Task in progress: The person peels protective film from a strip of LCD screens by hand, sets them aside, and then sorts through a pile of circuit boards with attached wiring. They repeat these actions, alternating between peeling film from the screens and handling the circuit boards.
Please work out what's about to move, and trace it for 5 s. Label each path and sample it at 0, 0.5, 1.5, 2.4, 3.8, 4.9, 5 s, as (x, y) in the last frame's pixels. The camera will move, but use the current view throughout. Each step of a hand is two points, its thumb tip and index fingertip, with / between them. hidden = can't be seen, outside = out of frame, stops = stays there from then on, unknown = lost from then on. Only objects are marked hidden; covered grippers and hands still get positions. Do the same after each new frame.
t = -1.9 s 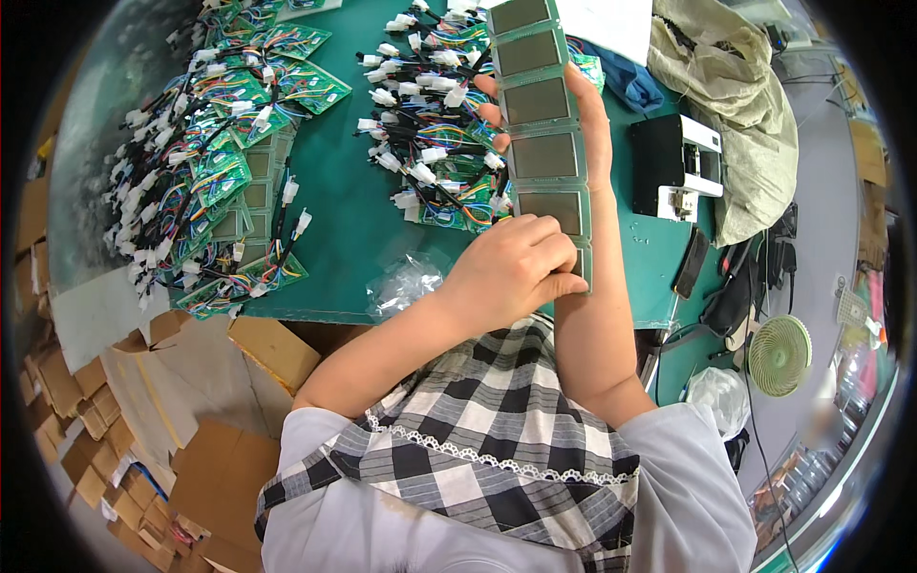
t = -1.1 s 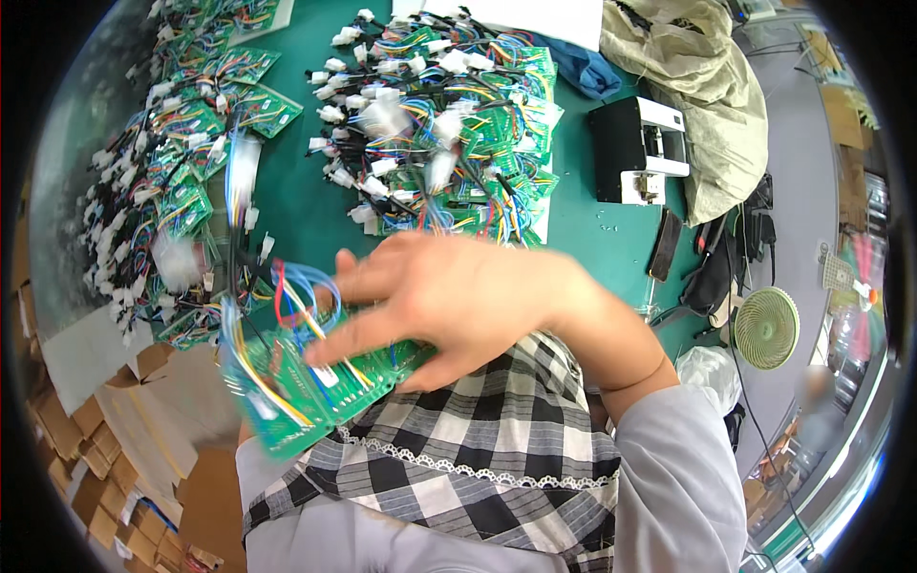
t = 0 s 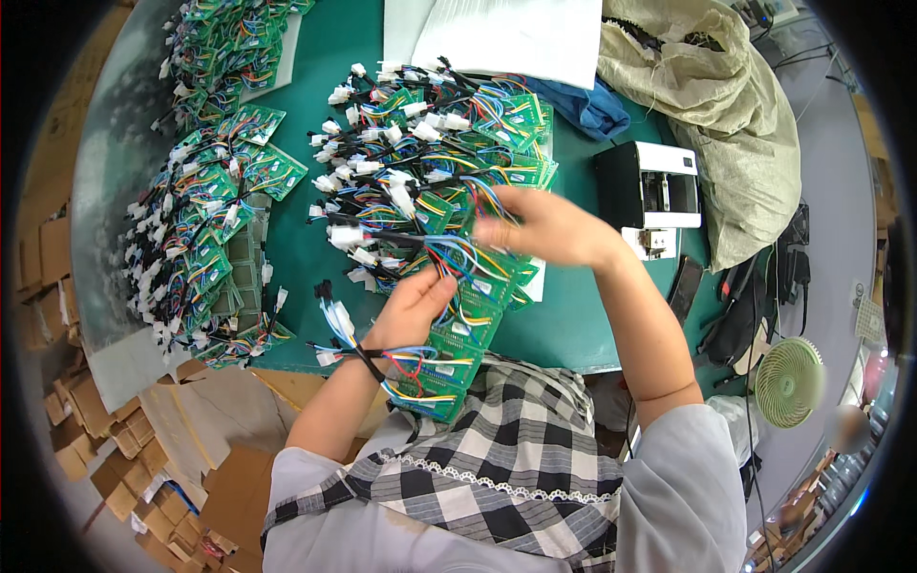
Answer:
long strip of LCD circuit boards: (470, 308) (472, 300) (500, 271) hidden hidden hidden hidden
long strip of LCD circuit boards: (212, 193) (212, 193) (212, 193) (222, 218) (220, 153) (374, 363) (411, 358)
left hand: (453, 275)/(470, 278) (457, 236)/(470, 229) (481, 275)/(492, 285) (248, 246)/(215, 212) (183, 175)/(174, 150) (314, 260)/(317, 227) (361, 266)/(356, 232)
right hand: (475, 233)/(475, 222) (469, 245)/(483, 226) (516, 231)/(539, 200) (537, 226)/(563, 188) (540, 254)/(544, 219) (504, 249)/(357, 271) (512, 250)/(389, 278)

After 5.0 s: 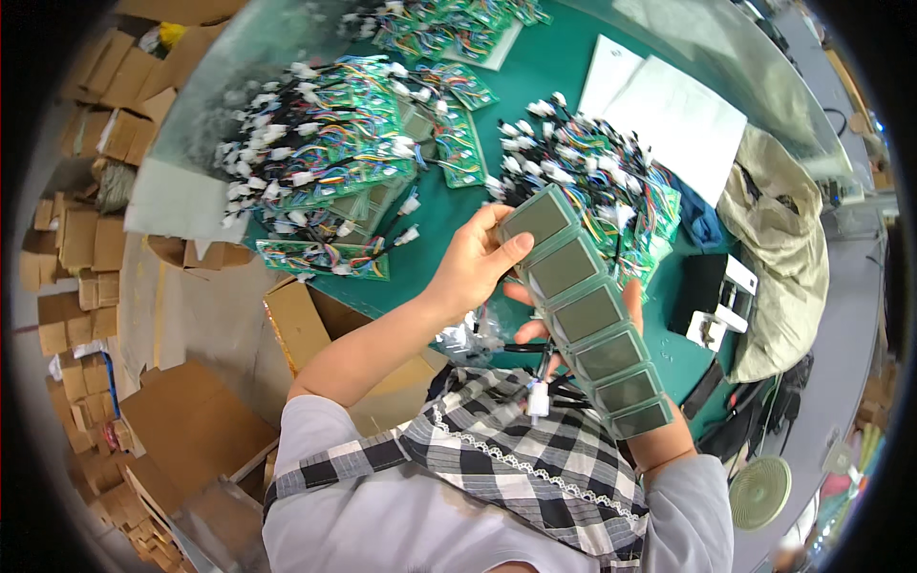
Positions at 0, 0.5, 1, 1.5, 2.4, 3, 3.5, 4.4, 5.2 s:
long strip of LCD circuit boards: (585, 308) (578, 348) (576, 355) (572, 363) (582, 364) (576, 359) (579, 350) (567, 344) (566, 334)
left hand: (529, 231)/(524, 206) (520, 311)/(513, 283) (520, 306)/(514, 295) (513, 315)/(509, 306) (487, 298)/(482, 293) (532, 350)/(530, 327) (468, 336)/(472, 331) (539, 348)/(537, 340) (549, 379)/(550, 359)
right hand: (649, 272)/(543, 254) (591, 323)/(531, 320) (589, 328)/(530, 329) (587, 334)/(527, 332) (593, 330)/(545, 330) (579, 323)/(537, 329) (589, 311)/(544, 313) (572, 306)/(538, 312) (570, 292)/(537, 298)

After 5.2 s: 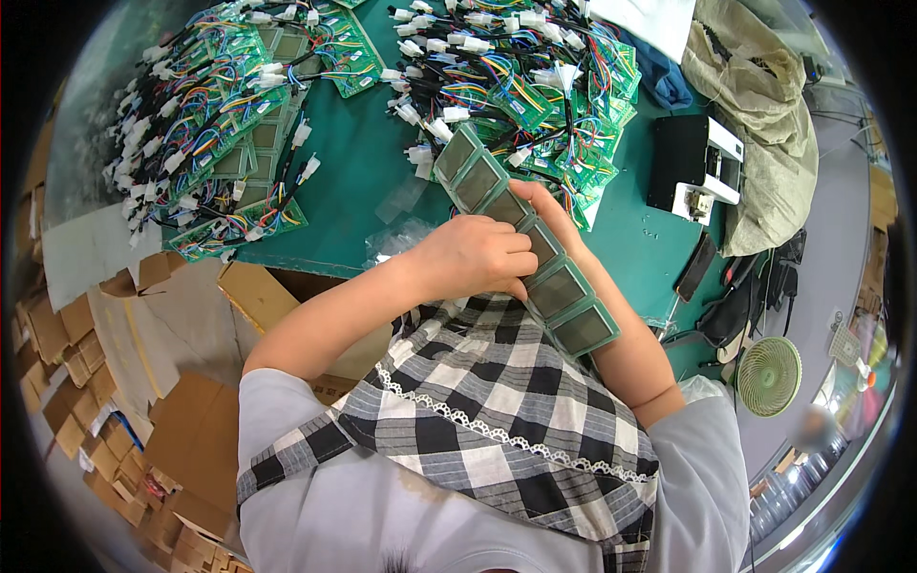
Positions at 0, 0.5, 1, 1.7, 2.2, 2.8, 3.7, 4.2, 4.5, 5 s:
long strip of LCD circuit boards: (521, 241) (528, 231) (521, 225) (524, 220) (516, 219) (540, 233) (606, 252) (645, 241) (684, 229) (494, 222)
left hand: (518, 293)/(512, 270) (409, 265)/(412, 256) (539, 318)/(536, 294) (412, 272)/(412, 266) (549, 341)/(553, 315) (381, 198)/(374, 196) (408, 237)/(390, 227) (392, 209)/(378, 206) (395, 193)/(383, 182) (445, 256)/(473, 221)
right hand: (519, 181)/(479, 197) (530, 172)/(477, 184) (517, 164)/(467, 179) (528, 158)/(473, 164) (522, 156)/(464, 166) (547, 177)/(492, 180) (662, 235)/(564, 211) (702, 231)/(617, 175) (746, 249)/(663, 163) (604, 189)/(636, 121)

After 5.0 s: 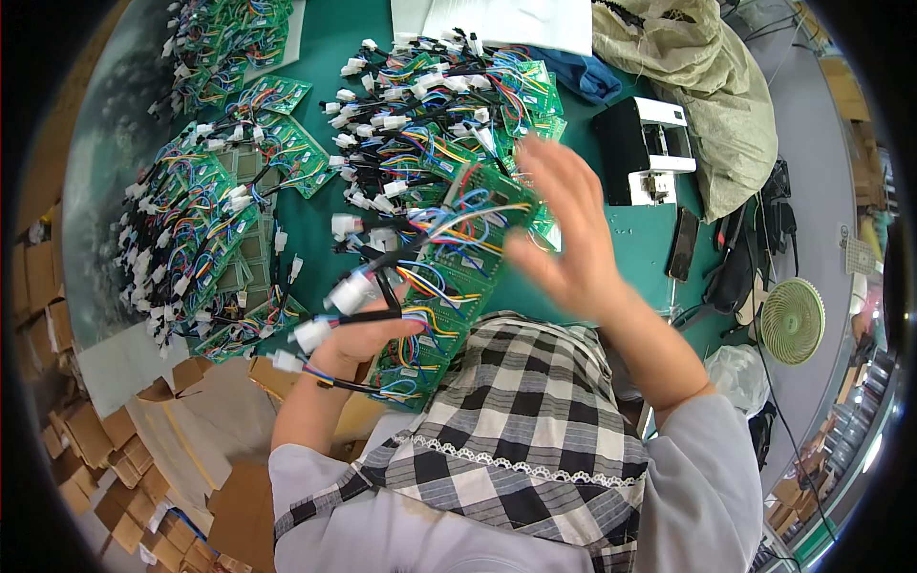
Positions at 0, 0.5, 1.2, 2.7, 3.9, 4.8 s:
long strip of LCD circuit boards: (451, 279) (407, 236) (377, 237) (431, 221) hidden hidden
short strip of three LCD circuit boards: (272, 96) (272, 96) (272, 96) (272, 96) (285, 102) (430, 209)
left hand: (415, 322)/(435, 284) (369, 212)/(379, 196) (342, 210)/(349, 195) (400, 230)/(417, 245) (294, 122)/(291, 93) (388, 221)/(400, 227)
right hand: (507, 231)/(515, 157) (440, 75)/(451, 56) (363, 155)/(353, 123) (412, 139)/(436, 86) (437, 224)/(416, 175) (461, 150)/(385, 180)

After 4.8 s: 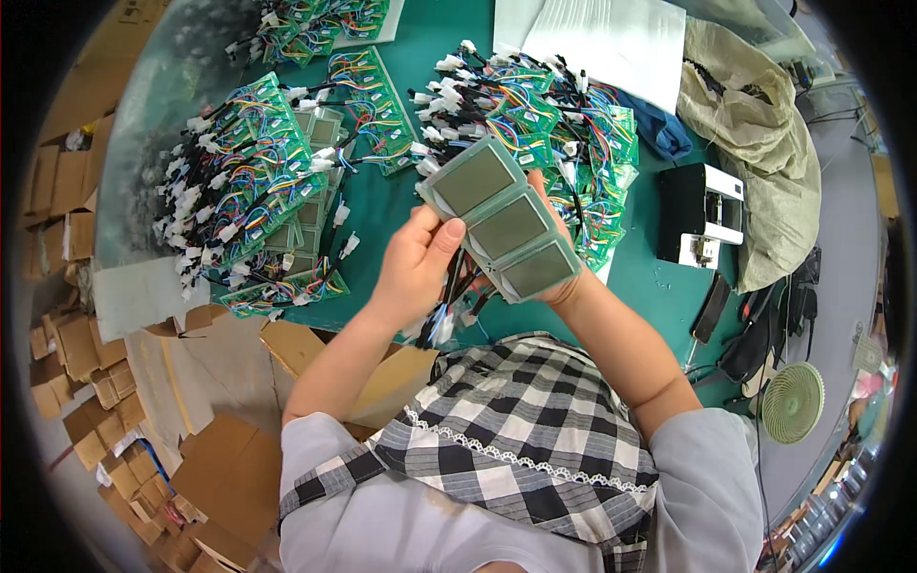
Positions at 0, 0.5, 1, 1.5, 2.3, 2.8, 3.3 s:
short strip of three LCD circuit boards: (502, 222) (521, 280) (525, 276) (533, 262) (513, 273) stops
left hand: (459, 224)/(465, 229) (487, 295)/(474, 267) (482, 276)/(472, 263) (467, 297)/(456, 290) (506, 303)/(500, 292) stops
right hand: (534, 171)/(461, 182) (549, 223)/(479, 253) (531, 231)/(478, 260) (543, 216)/(493, 236) (517, 232)/(485, 256) stops

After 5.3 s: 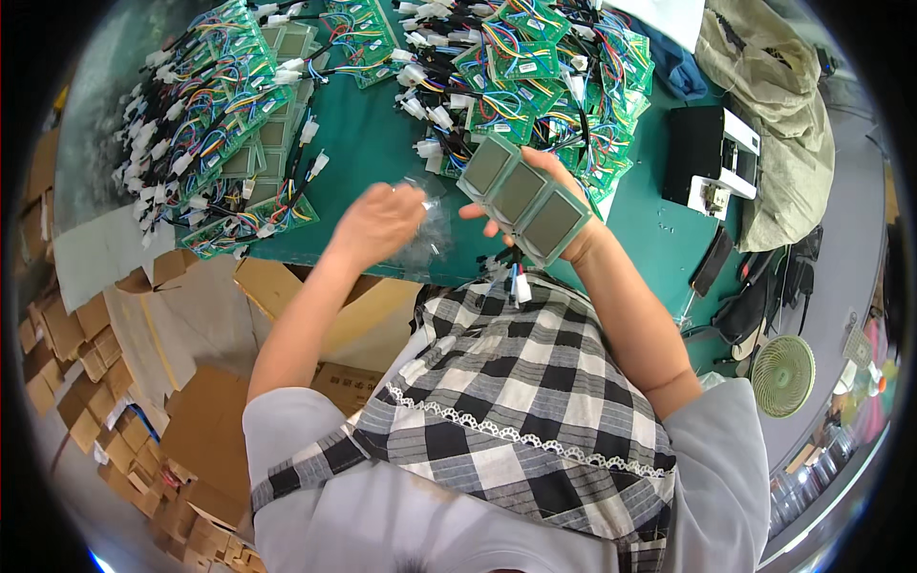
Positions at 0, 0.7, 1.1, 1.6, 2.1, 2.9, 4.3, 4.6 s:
short strip of three LCD circuit boards: (523, 198) (504, 191) (504, 195) (501, 200) stops
left hand: (409, 211)/(407, 207) (521, 265)/(509, 242) (520, 258)/(514, 247) (516, 261)/(510, 246) (519, 266)/(512, 253) (515, 263)/(510, 248) (520, 266)/(515, 251) (520, 270)/(513, 257)
right hand: (523, 148)/(470, 173) (504, 145)/(465, 169) (503, 147)/(469, 165) (497, 150)/(464, 176) stops

